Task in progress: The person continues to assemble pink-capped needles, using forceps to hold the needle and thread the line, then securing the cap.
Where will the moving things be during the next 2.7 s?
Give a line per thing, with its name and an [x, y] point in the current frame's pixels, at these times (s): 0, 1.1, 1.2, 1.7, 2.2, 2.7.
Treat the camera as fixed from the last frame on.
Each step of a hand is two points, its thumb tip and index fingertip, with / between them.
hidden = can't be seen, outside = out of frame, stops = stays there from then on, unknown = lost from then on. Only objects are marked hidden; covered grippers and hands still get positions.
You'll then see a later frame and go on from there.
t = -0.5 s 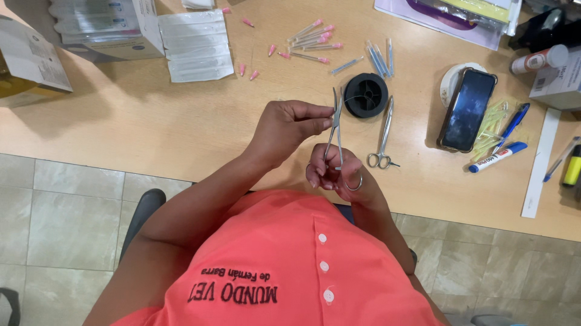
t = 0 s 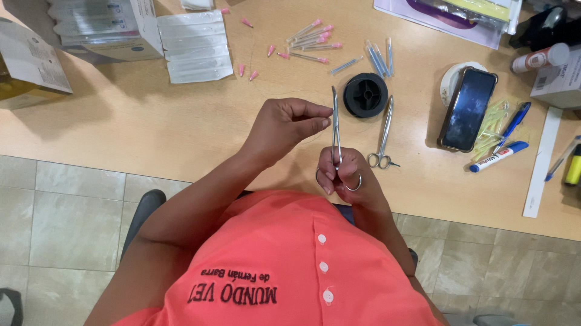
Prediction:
curved metal forceps: [336, 136] [340, 135] [347, 137] [311, 160] stops
needle threaded with thin line: [332, 113] [331, 115] [325, 108] [310, 80] [319, 91] [320, 115]
left hand: [327, 123]/[329, 110] [323, 119]/[328, 112] [318, 114]/[322, 108] [307, 87]/[313, 80] [315, 101]/[317, 97] [317, 125]/[320, 121]
right hand: [352, 164]/[328, 175] [345, 174]/[323, 174] [340, 177]/[327, 168] [329, 197]/[333, 151] [328, 174]/[333, 164] [327, 100]/[322, 103]

